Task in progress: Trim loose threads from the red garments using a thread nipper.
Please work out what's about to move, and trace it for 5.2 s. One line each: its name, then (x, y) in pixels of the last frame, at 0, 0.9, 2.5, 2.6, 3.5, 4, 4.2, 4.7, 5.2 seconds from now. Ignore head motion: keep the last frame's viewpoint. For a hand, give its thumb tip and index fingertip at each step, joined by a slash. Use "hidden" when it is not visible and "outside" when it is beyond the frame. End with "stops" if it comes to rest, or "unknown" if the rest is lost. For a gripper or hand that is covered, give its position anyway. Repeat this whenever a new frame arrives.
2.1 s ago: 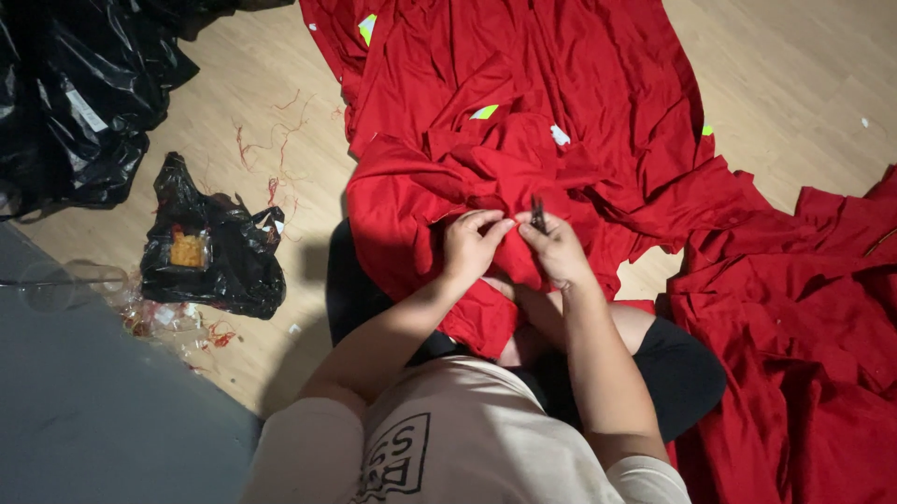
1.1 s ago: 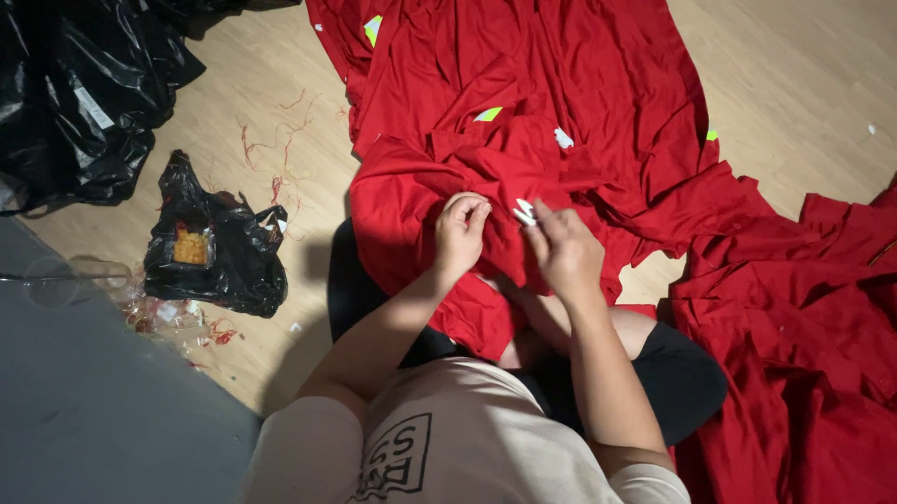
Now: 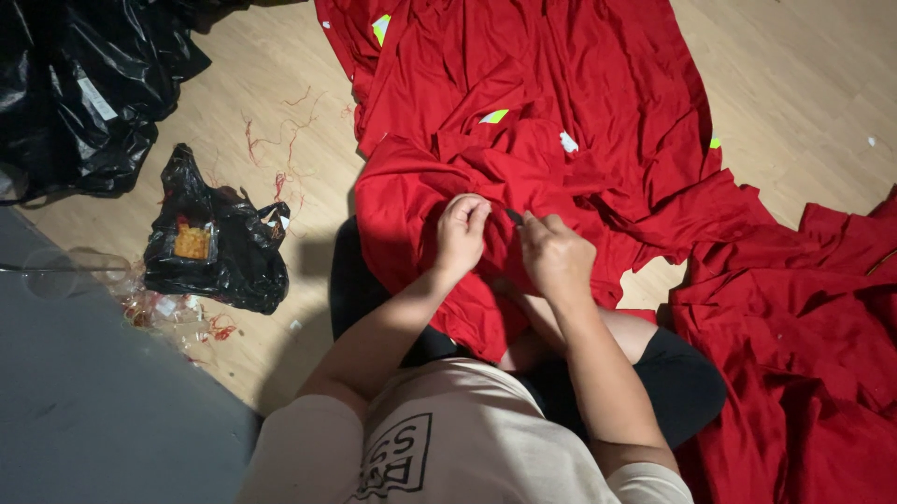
black thread nipper: (516, 218) (577, 256) (621, 270) (620, 257) (515, 280) (554, 216) (547, 218) (631, 283) (562, 222)
red garment with reflective stripes: (486, 227) (492, 207) (511, 235) (509, 240) (519, 234) (510, 236) (511, 235) (523, 248) (513, 241)
left hand: (485, 202)/(487, 209) (463, 164)/(447, 161) (444, 249)/(450, 238) (460, 268)/(451, 258) (502, 205)/(491, 154) (472, 198)/(468, 182) (473, 204)/(468, 187) (477, 224)/(489, 206) (520, 292)/(526, 284)
right hand: (526, 231)/(525, 216) (576, 261)/(584, 256) (607, 271)/(610, 262) (601, 251)/(608, 238) (509, 287)/(500, 275) (543, 222)/(559, 218) (549, 223)/(553, 222) (652, 248)/(696, 251) (543, 222)/(554, 213)

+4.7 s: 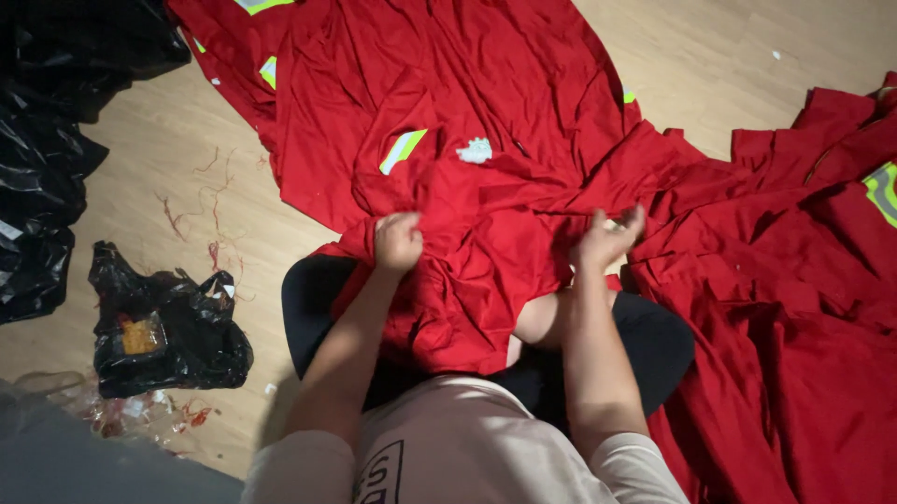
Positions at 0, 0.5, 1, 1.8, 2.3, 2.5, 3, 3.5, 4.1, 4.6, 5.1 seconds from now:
black thread nipper: (583, 249) (496, 211) (519, 234) (495, 222) (444, 287) (439, 294) (447, 292) (510, 143) (480, 162) (417, 105) (674, 125)
red garment with reflective stripes: (469, 245) (455, 242) (464, 246) (445, 235) (418, 240) (419, 242) (443, 230) (446, 228) (433, 220) (433, 226) (463, 228)
left hand: (417, 235)/(423, 214) (474, 290)/(480, 280) (448, 234)/(408, 194) (337, 193)/(334, 207) (294, 211)/(263, 200) (314, 192)/(298, 171) (419, 192)/(406, 184) (389, 205)/(384, 196) (388, 220)/(381, 214) (383, 222)/(383, 220) (395, 213)/(387, 191)
right hand: (593, 210)/(633, 202) (478, 216)/(487, 205) (509, 238)/(506, 230) (483, 230)/(487, 222) (449, 297)/(445, 288) (445, 303)/(441, 297) (456, 303)/(445, 287) (494, 158)/(497, 155) (476, 152)/(478, 160) (432, 114)/(414, 91) (650, 131)/(658, 112)

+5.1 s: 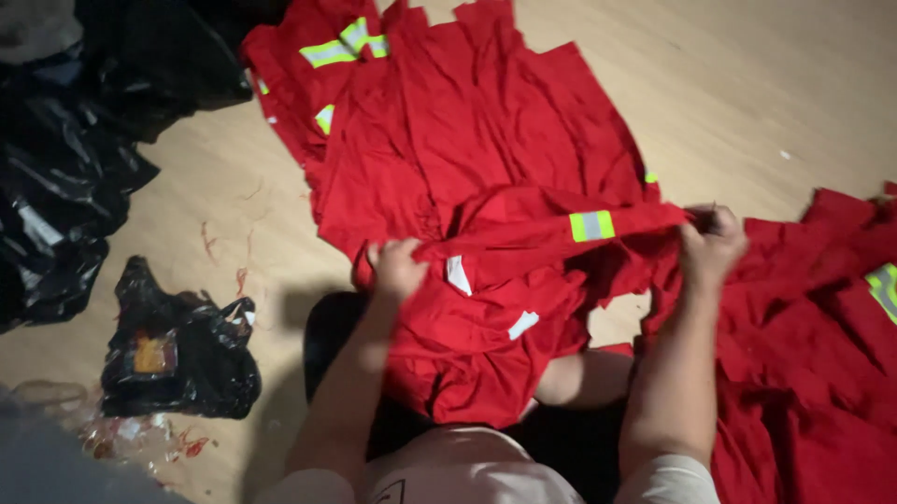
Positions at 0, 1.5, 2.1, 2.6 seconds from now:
black thread nipper: (701, 218) (541, 265) (564, 228) (485, 230)
red garment with reflective stripes: (491, 287) (484, 261) (473, 266) (448, 262)
left hand: (426, 264)/(420, 242) (444, 256)/(447, 201) (422, 311)/(431, 293) (405, 336)/(404, 308)
right hand: (677, 220)/(687, 205) (531, 273)/(531, 267) (537, 233)/(540, 234) (472, 233)/(480, 226)

